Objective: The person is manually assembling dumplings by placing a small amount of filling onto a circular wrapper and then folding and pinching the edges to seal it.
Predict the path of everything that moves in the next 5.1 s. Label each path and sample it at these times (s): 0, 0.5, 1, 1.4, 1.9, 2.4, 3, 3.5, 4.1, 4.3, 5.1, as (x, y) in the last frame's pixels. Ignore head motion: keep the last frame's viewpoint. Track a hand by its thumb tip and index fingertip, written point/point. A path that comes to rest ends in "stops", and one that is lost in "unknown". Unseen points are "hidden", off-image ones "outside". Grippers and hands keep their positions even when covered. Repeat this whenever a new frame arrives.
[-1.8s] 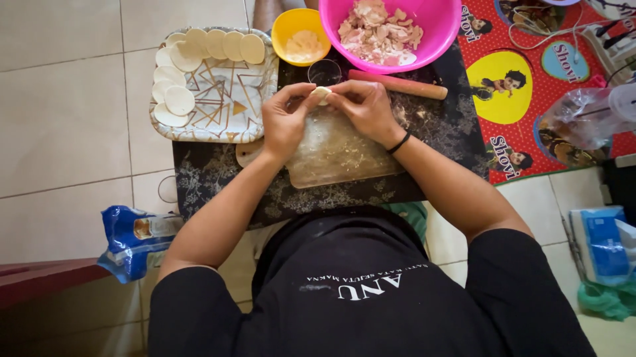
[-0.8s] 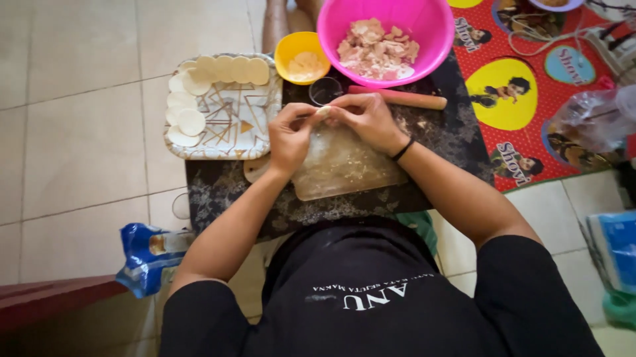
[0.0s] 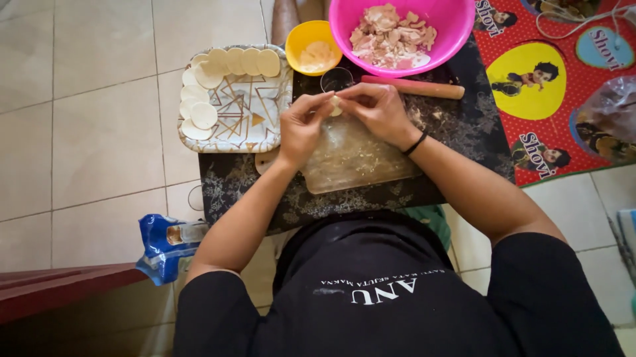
left hand: (333, 105)/(332, 92) (334, 102)/(331, 90) (333, 102)/(332, 91) (334, 105)/(331, 96) (334, 107)/(332, 97) (328, 100)/(322, 90) (330, 105)/(322, 102) (327, 101)/(321, 98) (325, 99)/(317, 90) (326, 101)/(321, 93) (332, 109)/(326, 100)
right hand: (339, 104)/(338, 93) (336, 103)/(339, 92) (336, 108)/(337, 87) (342, 108)/(342, 86) (341, 108)/(340, 87) (335, 114)/(335, 92) (333, 115)/(332, 93) (329, 118)/(329, 88) (335, 107)/(333, 94) stops

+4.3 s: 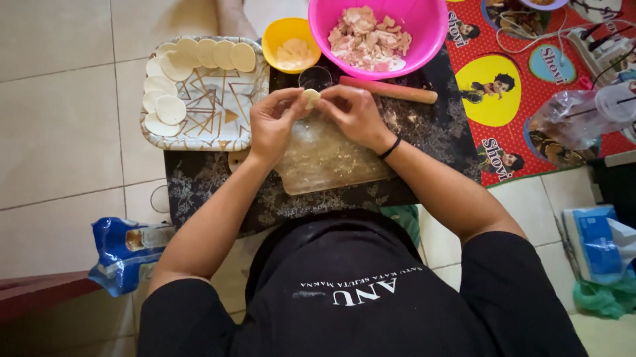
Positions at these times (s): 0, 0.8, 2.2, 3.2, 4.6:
left hand: (308, 97)/(303, 89) (314, 105)/(308, 95) (311, 100)/(311, 88) (315, 105)/(310, 100) (316, 99)/(314, 87)

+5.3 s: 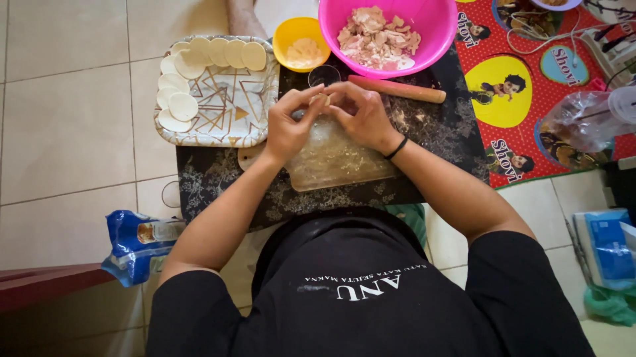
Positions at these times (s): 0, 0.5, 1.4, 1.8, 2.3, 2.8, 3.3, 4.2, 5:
left hand: (326, 101)/(324, 86) (326, 103)/(325, 92) (327, 104)/(322, 99) (326, 104)/(322, 97) (324, 100)/(325, 86) (325, 100)/(323, 90) (329, 105)/(327, 94) (327, 104)/(323, 99) (323, 101)/(324, 87)
right hand: (322, 109)/(323, 95) (327, 112)/(324, 83) (330, 113)/(326, 70) (328, 116)/(323, 69) (324, 111)/(325, 69) (324, 110)/(323, 70) stops

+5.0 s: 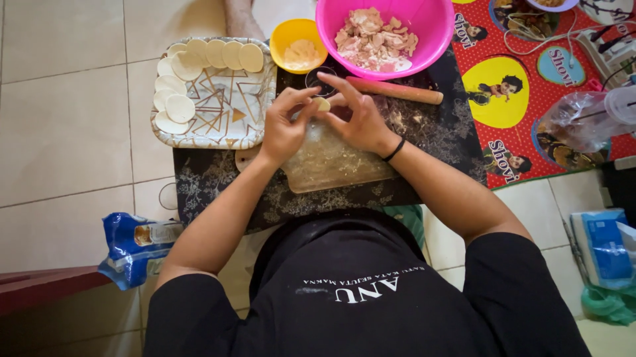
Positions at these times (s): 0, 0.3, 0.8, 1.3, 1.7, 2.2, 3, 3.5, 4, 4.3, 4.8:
right hand: (319, 117)/(318, 75) (322, 114)/(321, 71) (324, 111)/(322, 69) (320, 118)/(316, 76) (319, 111)/(319, 72) (320, 109)/(319, 73) (320, 115)/(316, 78) (320, 113)/(317, 76) (319, 117)/(313, 81) (317, 116)/(315, 80) (320, 106)/(320, 91)

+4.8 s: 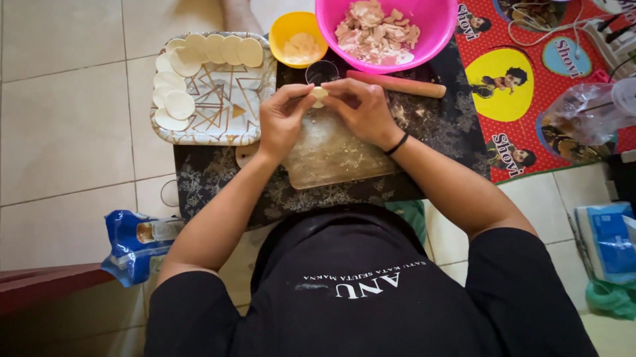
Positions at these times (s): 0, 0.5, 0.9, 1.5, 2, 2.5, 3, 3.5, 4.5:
left hand: (317, 96)/(315, 86) (317, 99)/(317, 89) (323, 103)/(319, 88) (320, 95)/(317, 85) (323, 100)/(319, 91) (326, 100)/(320, 87) (327, 104)/(324, 96) (321, 99)/(317, 89) (320, 103)/(323, 88)
right hand: (322, 101)/(322, 86) (321, 106)/(319, 87) (325, 103)/(324, 90) (323, 101)/(322, 83) (326, 104)/(325, 94) (323, 103)/(321, 81) (327, 111)/(318, 85) (325, 107)/(318, 78) (322, 110)/(324, 69)

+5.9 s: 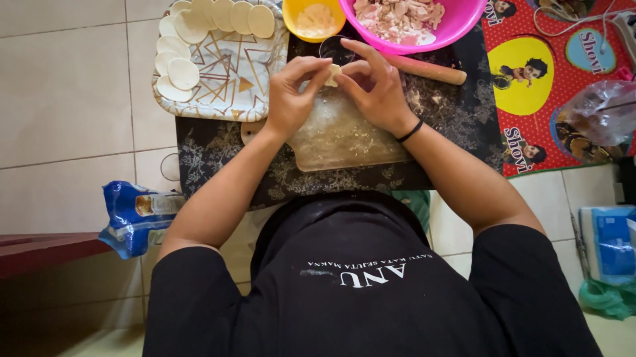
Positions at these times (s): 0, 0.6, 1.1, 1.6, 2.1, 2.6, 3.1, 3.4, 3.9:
small pale dumpling: (333, 75) (336, 78) (329, 70) (329, 70) (328, 75) (328, 75) (329, 78) (323, 72) (320, 70)
left hand: (329, 75)/(332, 61) (333, 80)/(334, 73) (325, 71)/(325, 61) (325, 69)/(324, 59) (333, 78)/(334, 72) (334, 77)/(331, 64) (329, 74)/(330, 66) (320, 66)/(323, 58) (316, 65)/(321, 56)
right hand: (336, 79)/(344, 39) (335, 87)/(335, 82) (333, 87)/(332, 77) (332, 85)/(332, 76) (334, 83)/(332, 76) (334, 83)/(332, 75) (338, 76)/(336, 71) (338, 103)/(329, 100) (331, 106)/(318, 99)

